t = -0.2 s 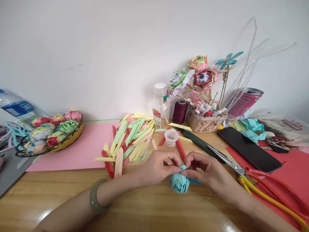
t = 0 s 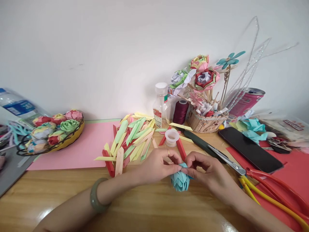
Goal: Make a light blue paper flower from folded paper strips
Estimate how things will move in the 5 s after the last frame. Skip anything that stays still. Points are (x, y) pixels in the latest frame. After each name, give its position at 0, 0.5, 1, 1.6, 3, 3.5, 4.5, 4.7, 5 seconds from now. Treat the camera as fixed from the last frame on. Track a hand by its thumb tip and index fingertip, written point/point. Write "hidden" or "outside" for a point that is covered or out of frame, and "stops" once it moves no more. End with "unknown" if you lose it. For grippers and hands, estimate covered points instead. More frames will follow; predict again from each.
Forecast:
light blue paper flower: (180, 179) (180, 181) (179, 185) (179, 180) (180, 167) (180, 169) (174, 153) (175, 152) (179, 158)
left hand: (182, 169)/(180, 167) (184, 169)/(179, 165) (182, 174)/(178, 168) (175, 166)/(179, 169) (188, 177)/(183, 160) (191, 181)/(183, 161) (165, 138)/(187, 167) (169, 140)/(187, 174) (174, 145)/(181, 154)
right hand: (181, 169)/(189, 171) (181, 169)/(184, 169) (179, 174)/(183, 174) (184, 168)/(183, 172) (185, 163)/(189, 172) (186, 166)/(190, 176) (193, 165)/(183, 149) (188, 168)/(182, 149) (189, 164)/(187, 161)

